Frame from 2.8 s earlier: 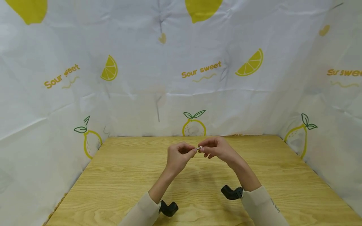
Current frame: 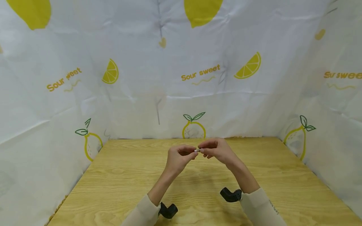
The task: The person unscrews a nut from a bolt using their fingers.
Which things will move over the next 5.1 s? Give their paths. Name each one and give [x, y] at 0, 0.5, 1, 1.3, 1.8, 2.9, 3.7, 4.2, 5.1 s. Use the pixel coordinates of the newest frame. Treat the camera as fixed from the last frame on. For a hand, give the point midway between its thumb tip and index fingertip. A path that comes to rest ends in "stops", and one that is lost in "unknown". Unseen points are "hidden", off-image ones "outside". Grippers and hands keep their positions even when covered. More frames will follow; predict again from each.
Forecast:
small metal nut: [200, 150] [200, 147] [201, 148] [201, 148] [201, 149] [201, 150] [200, 149] [200, 149] [207, 145]
right hand: [204, 150] [204, 147] [204, 148] [204, 149] [205, 149] [204, 151] [204, 150] [204, 149] [210, 144]

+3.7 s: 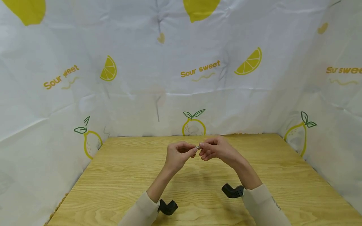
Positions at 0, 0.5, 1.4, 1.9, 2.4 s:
small metal bolt: [197, 148] [197, 148] [197, 147] [195, 149] [190, 159]
small metal nut: [200, 147] [200, 147] [207, 142] [209, 141] [210, 144]
left hand: [201, 150] [201, 150] [200, 148] [197, 150] [192, 159]
right hand: [204, 148] [204, 146] [210, 142] [212, 141] [213, 145]

